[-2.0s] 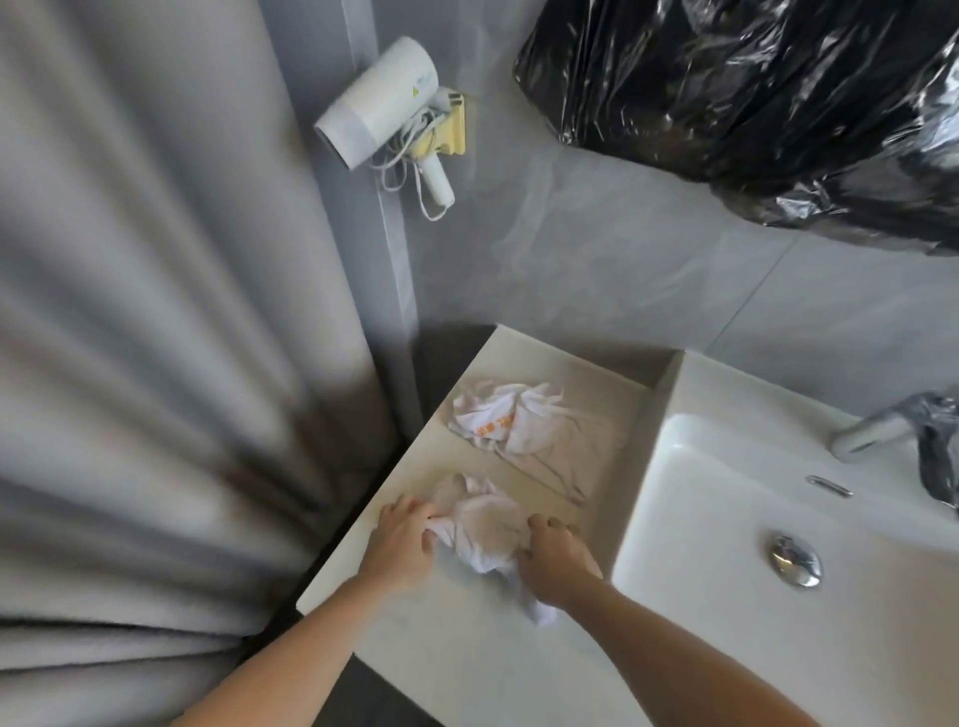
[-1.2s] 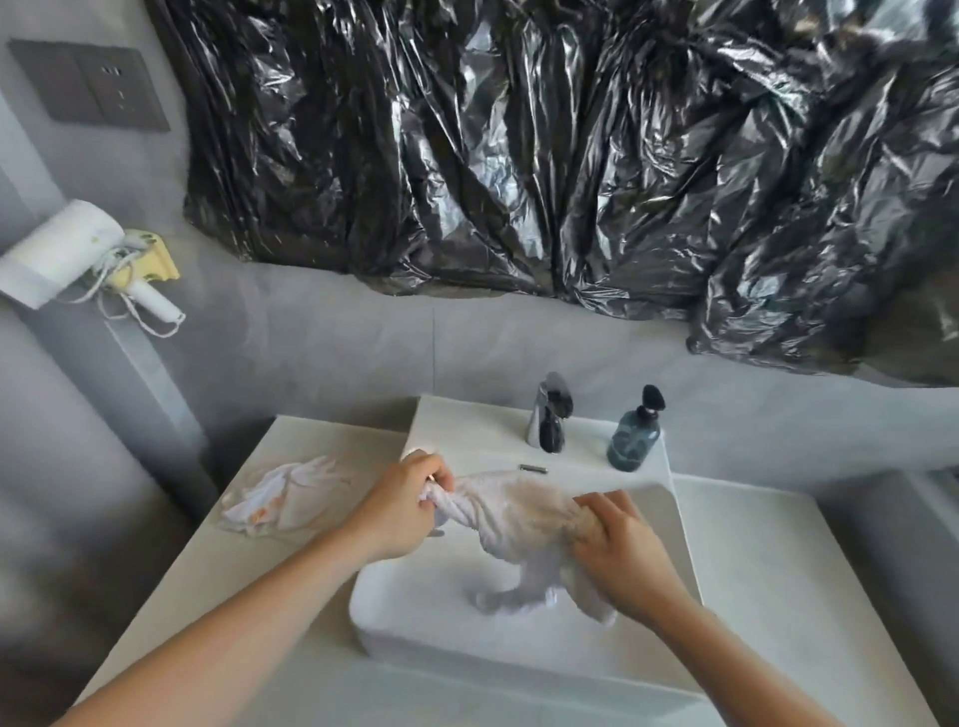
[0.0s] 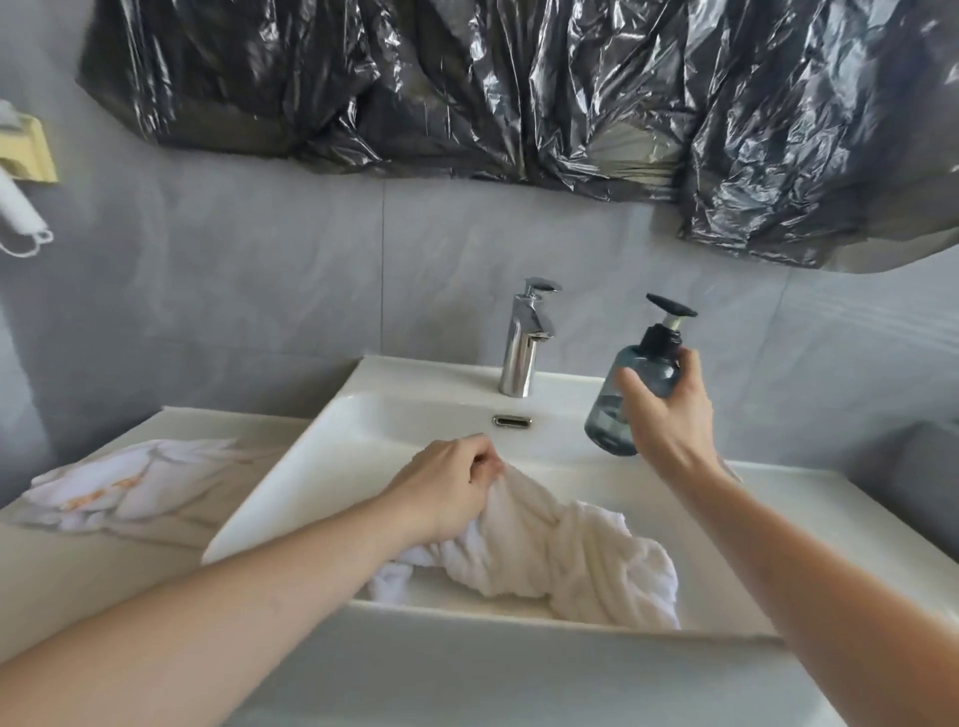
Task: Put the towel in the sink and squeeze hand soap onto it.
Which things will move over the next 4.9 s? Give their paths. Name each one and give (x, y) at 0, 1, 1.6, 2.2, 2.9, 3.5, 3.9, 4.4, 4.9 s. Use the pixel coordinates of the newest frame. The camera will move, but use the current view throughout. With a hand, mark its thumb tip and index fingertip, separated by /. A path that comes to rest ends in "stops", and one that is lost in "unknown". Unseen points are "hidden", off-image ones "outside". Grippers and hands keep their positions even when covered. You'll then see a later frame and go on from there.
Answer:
white towel: (539, 552) (531, 536) (521, 518) (527, 506) (522, 474) (505, 537) (509, 530) (501, 521) (495, 529)
blue soap pump bottle: (632, 390) (685, 513) (661, 552) (694, 560) hidden hidden hidden (643, 589) (598, 568)
left hand: (493, 457)/(491, 476) (496, 437)/(475, 464) (489, 407)/(485, 425) (512, 403)/(512, 416) (531, 403)/(496, 418) (442, 480)/(436, 493) (455, 462)/(440, 478) (459, 421)/(448, 449) (462, 439)/(444, 444)
right hand: (627, 377)/(641, 358) (650, 377)/(607, 408) (631, 397)/(591, 419) (672, 393)/(628, 399) (577, 411)/(584, 415) (573, 494)/(580, 517) (645, 373)/(669, 365) (592, 395)/(565, 429) (530, 416)/(520, 460)

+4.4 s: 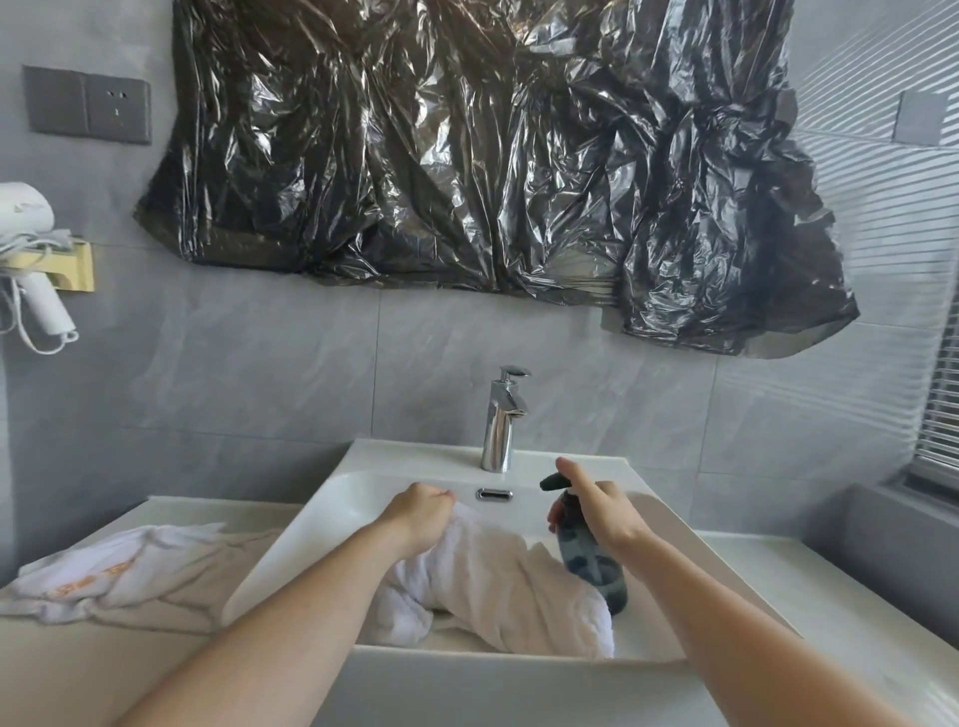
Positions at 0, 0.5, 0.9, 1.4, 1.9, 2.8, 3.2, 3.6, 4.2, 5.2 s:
white towel: (487, 585) (482, 590) (484, 592) (486, 592) (486, 592) (487, 595) (491, 594) (497, 591) (497, 597) (489, 560)
blue soap pump bottle: (587, 552) (563, 560) (562, 564) (562, 564) (567, 563) (571, 563) (583, 542) (594, 442) (588, 436) (588, 436)
left hand: (447, 492)/(437, 516) (450, 506)/(434, 510) (452, 510)/(438, 508) (448, 510)/(437, 513) (447, 511)/(441, 518) (445, 512)/(437, 514) (446, 510)/(437, 516) (451, 508)/(439, 524) (443, 511)/(448, 517) (449, 507)/(436, 541)
right hand: (560, 460)/(540, 492) (509, 479)/(502, 523) (515, 489)/(507, 526) (508, 487)/(508, 528) (512, 481)/(514, 529) (524, 482)/(506, 522) (561, 442)/(532, 482) (588, 420)/(591, 417) (573, 447)/(626, 415) (526, 497)/(523, 509)

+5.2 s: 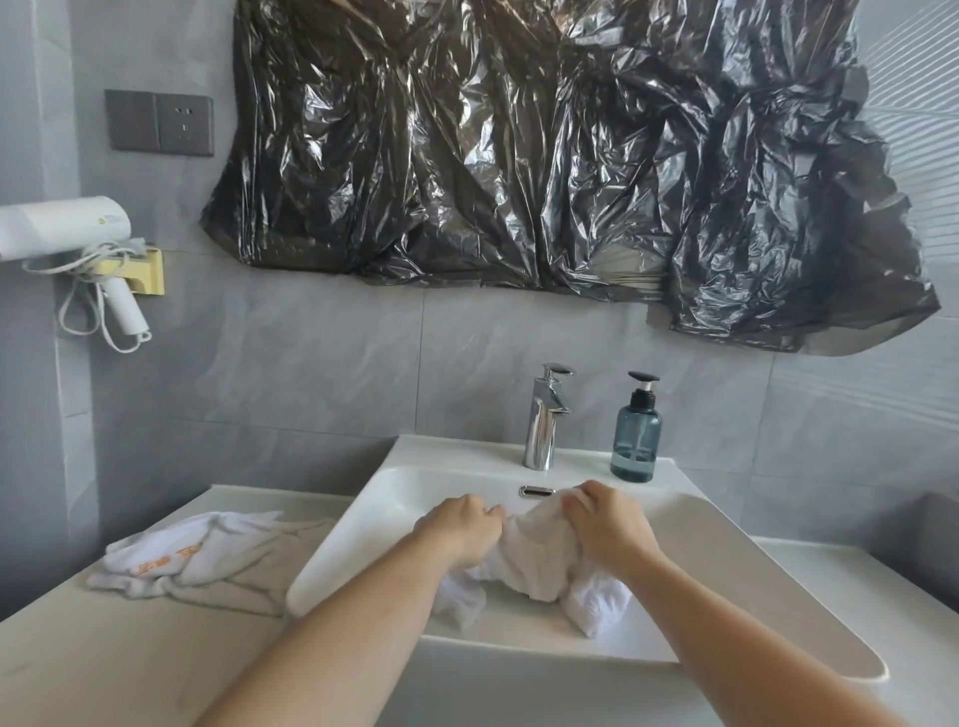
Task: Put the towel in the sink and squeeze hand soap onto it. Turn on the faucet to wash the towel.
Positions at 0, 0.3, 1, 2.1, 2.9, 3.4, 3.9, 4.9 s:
white towel: (535, 558) (542, 541) (551, 547) (549, 557) (553, 562) (541, 574) (548, 569) (554, 560)
left hand: (495, 503)/(482, 536) (497, 462)/(489, 500) (512, 482)/(495, 517) (506, 478)/(492, 512) (504, 480)/(492, 508) (513, 530)/(507, 542) (538, 458)/(550, 483) (554, 444)/(552, 491)
right hand: (572, 496)/(569, 507) (587, 473)/(588, 512) (598, 485)/(604, 519) (570, 360)/(566, 367) (566, 346)/(564, 356) (566, 527)/(581, 533) (556, 473)/(574, 497) (568, 469)/(577, 491)

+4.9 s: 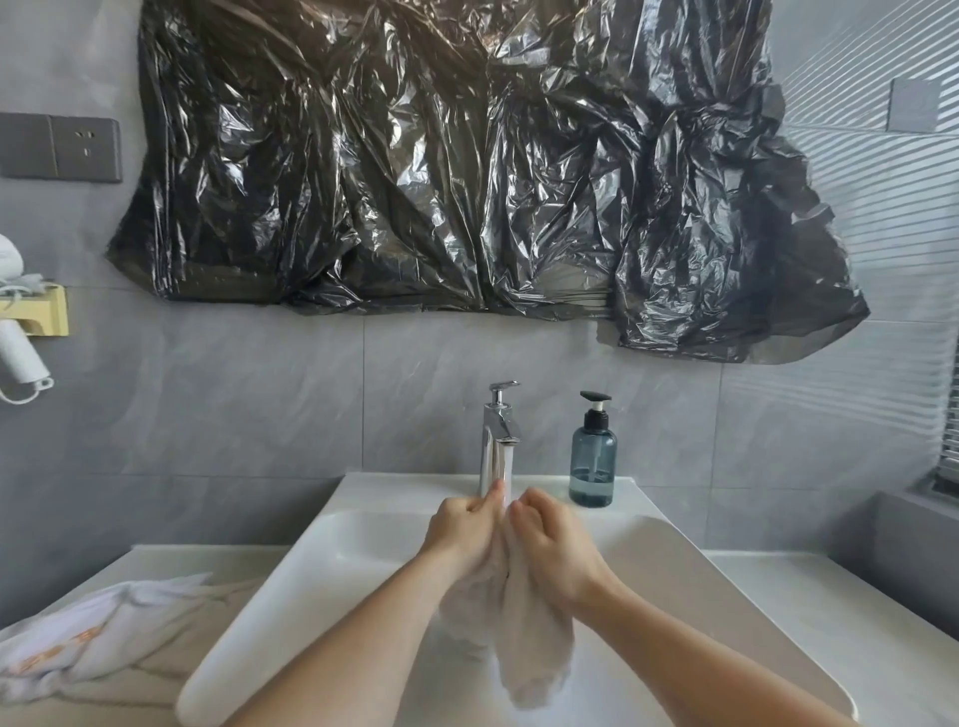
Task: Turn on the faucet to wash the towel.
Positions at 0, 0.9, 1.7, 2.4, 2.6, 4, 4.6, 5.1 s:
white towel: (506, 607) (509, 575) (496, 596) (496, 591) (501, 589) (505, 583) (498, 531) (485, 563)
left hand: (503, 475)/(504, 527) (493, 472)/(503, 512) (491, 463)/(502, 505) (477, 568)/(461, 566) (459, 577)/(459, 572) (493, 521)/(465, 547) (472, 484)/(486, 511) (495, 474)/(504, 500)
right hand: (517, 504)/(526, 529) (520, 489)/(541, 511) (501, 487)/(516, 513) (518, 547)/(531, 532) (515, 575)/(538, 550) (542, 528)/(548, 520) (537, 507)/(543, 512) (499, 497)/(510, 508)

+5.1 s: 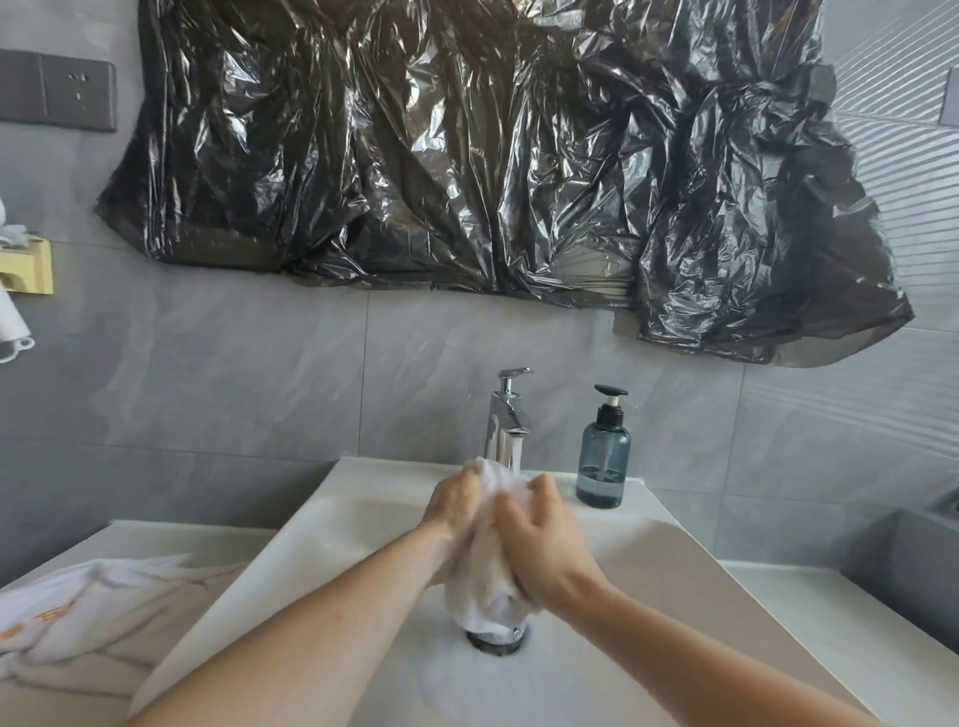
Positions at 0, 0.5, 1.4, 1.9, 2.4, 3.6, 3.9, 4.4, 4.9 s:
white towel: (487, 562) (508, 530) (493, 553) (498, 564) (489, 571) (477, 582) (482, 585) (516, 582) (521, 608)
left hand: (502, 466)/(509, 494) (502, 477)/(516, 507) (494, 502)/(497, 526) (501, 471)/(510, 502) (490, 471)/(489, 528) (498, 464)/(521, 509) (504, 484)/(514, 512) (528, 485)/(542, 536) (493, 559)/(484, 577)
right hand: (505, 491)/(517, 504) (539, 488)/(543, 499) (520, 525)/(541, 533) (520, 490)/(531, 508) (509, 504)/(509, 523) (491, 493)/(505, 514) (506, 496)/(509, 517) (552, 499)/(548, 515) (559, 580)/(556, 566)

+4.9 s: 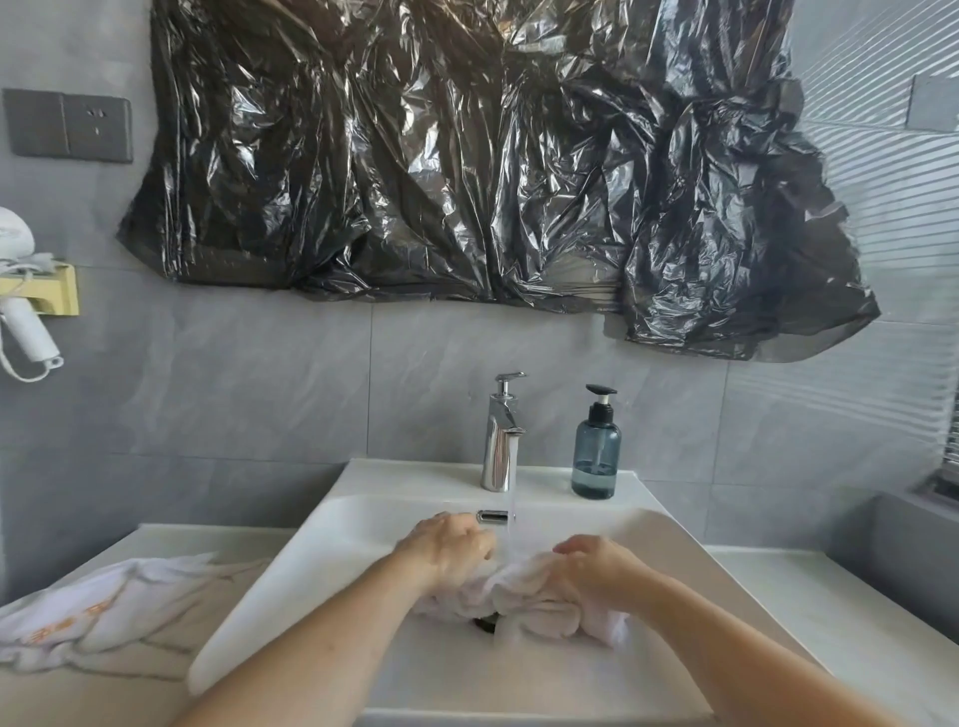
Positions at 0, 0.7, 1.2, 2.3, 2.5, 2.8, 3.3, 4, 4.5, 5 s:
white towel: (521, 592) (515, 519) (503, 558) (509, 593) (513, 560) (488, 572) (511, 563) (513, 552) (528, 607) (505, 544)
left hand: (494, 548)/(487, 565) (542, 484)/(535, 506) (498, 494)/(499, 510) (462, 621)/(461, 588) (485, 528)/(489, 549) (522, 513)/(516, 526) (496, 488)/(506, 515) (510, 473)/(511, 518) (512, 585)/(487, 565) (497, 484)/(520, 525)
right hand: (555, 566)/(553, 554) (526, 466)/(534, 481) (513, 496)/(513, 504) (513, 614)/(534, 569) (516, 529)/(530, 542) (497, 489)/(510, 516) (525, 471)/(527, 494) (524, 473)/(534, 496) (515, 617)/(537, 551) (510, 492)/(532, 495)

